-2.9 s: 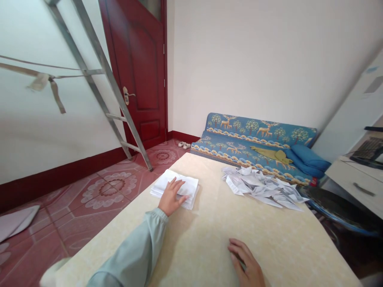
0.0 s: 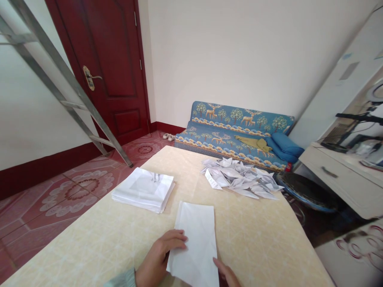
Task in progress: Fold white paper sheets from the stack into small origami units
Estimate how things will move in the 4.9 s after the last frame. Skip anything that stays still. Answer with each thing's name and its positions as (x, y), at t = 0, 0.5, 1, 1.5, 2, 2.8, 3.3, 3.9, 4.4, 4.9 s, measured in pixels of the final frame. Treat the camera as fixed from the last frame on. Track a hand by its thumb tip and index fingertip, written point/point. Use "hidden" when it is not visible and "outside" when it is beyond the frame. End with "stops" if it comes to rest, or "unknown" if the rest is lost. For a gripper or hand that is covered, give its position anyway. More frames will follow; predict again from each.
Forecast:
white printed paper sheet: (195, 242) (194, 280) outside (193, 282) (193, 282) outside outside outside outside outside
left hand: (180, 254)/(187, 249) outside outside (177, 273)/(168, 281) (178, 272)/(173, 274) (173, 260)/(173, 259) (173, 260)/(172, 263) (174, 265)/(173, 266) (174, 263)/(173, 264) (173, 262)/(173, 264)

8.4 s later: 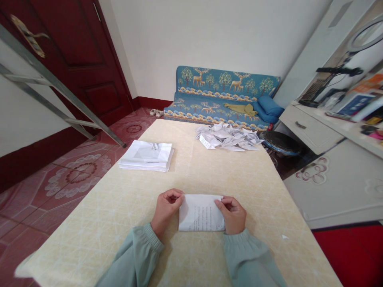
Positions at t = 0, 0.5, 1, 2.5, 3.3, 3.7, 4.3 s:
left hand: (184, 197)/(182, 200) (184, 197)/(181, 201) (183, 199)/(181, 197) (188, 232)/(199, 223) (203, 220)/(203, 200) stops
right hand: (217, 201)/(221, 203) (218, 201)/(222, 204) (218, 200)/(223, 200) (193, 185)/(194, 184) (193, 186)/(195, 183) (209, 188)/(206, 180) (206, 217)/(206, 193)

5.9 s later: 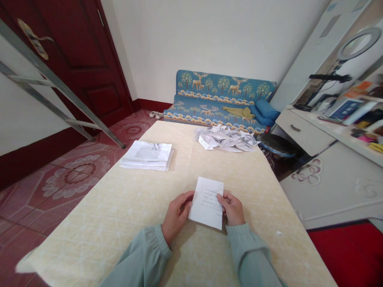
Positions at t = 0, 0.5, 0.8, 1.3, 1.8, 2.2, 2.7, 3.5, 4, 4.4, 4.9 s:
white printed paper sheet: (207, 203) (204, 207) (202, 205) (203, 204) (202, 198) (203, 198) (203, 198) (202, 198) (202, 198) (203, 196) (205, 194)
left hand: (191, 203)/(196, 194) (195, 213)/(202, 213) (192, 211)/(199, 208) (189, 214)/(200, 213) (196, 198)/(190, 205) (195, 196)/(191, 200) (195, 196)/(191, 200) (194, 196)/(191, 200) (194, 196)/(191, 199) (195, 194)/(194, 196) (197, 194)/(200, 193)
right hand: (217, 195)/(217, 197) (213, 197)/(213, 197) (219, 214)/(209, 202) (215, 219)/(208, 214) (211, 198)/(214, 204) (214, 198)/(215, 202) (213, 197)/(214, 201) (214, 197)/(214, 200) (213, 196)/(213, 199) (215, 194)/(214, 196) (218, 193)/(218, 195)

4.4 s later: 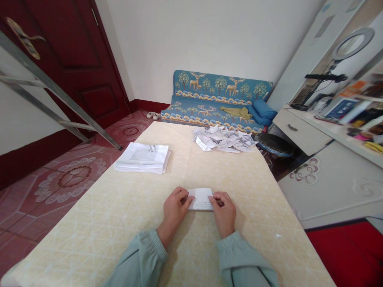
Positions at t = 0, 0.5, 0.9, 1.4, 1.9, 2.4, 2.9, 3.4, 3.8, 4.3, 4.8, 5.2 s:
white printed paper sheet: (200, 199) (202, 198) (200, 196) (198, 196) (198, 196) (200, 199) (200, 200) (200, 202) (200, 203) (205, 208) (204, 202) (204, 196)
left hand: (192, 197)/(191, 199) (194, 197)/(198, 196) (192, 197)/(195, 195) (191, 196)/(193, 193) (191, 196)/(192, 194) (193, 198)/(194, 196) (191, 195)/(191, 196) (192, 196)/(189, 199) (191, 196)/(186, 194) (198, 207)/(201, 206) (196, 203)/(198, 200) (195, 199)/(197, 196)
right hand: (212, 197)/(212, 199) (216, 196)/(216, 198) (214, 195)/(212, 197) (211, 197)/(212, 202) (210, 197)/(211, 201) (213, 195)/(213, 199) (211, 195)/(213, 201) (211, 196)/(214, 201) (212, 196)/(219, 194) (214, 197)/(222, 193) (221, 192)/(219, 190) (195, 203)/(195, 198)

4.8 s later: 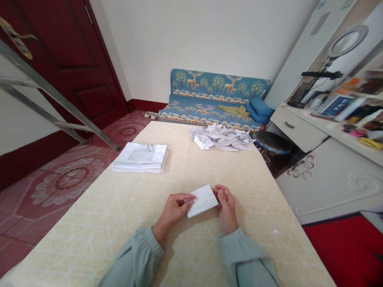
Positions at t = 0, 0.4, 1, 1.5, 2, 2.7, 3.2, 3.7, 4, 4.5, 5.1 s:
white printed paper sheet: (202, 201) (202, 194) (202, 198) (200, 200) (197, 202) (200, 197) (197, 201) (195, 205) (202, 208) (206, 214) (201, 196)
left hand: (195, 202)/(196, 199) (194, 198)/(195, 195) (195, 200)/(196, 197) (195, 201)/(196, 199) (189, 196)/(186, 183) (193, 198)/(192, 190) (193, 200)/(194, 198) (190, 195)/(188, 199) (193, 200)/(191, 204) (196, 210)/(191, 213) (192, 197)/(188, 203)
right hand: (219, 191)/(217, 188) (194, 202)/(194, 197) (205, 195)/(205, 204) (214, 193)/(212, 205) (206, 198)/(208, 205) (210, 196)/(213, 204) (207, 199)/(212, 206) (204, 201)/(211, 209) (210, 199)/(214, 205) (212, 196)/(214, 205) (204, 197)/(204, 203)

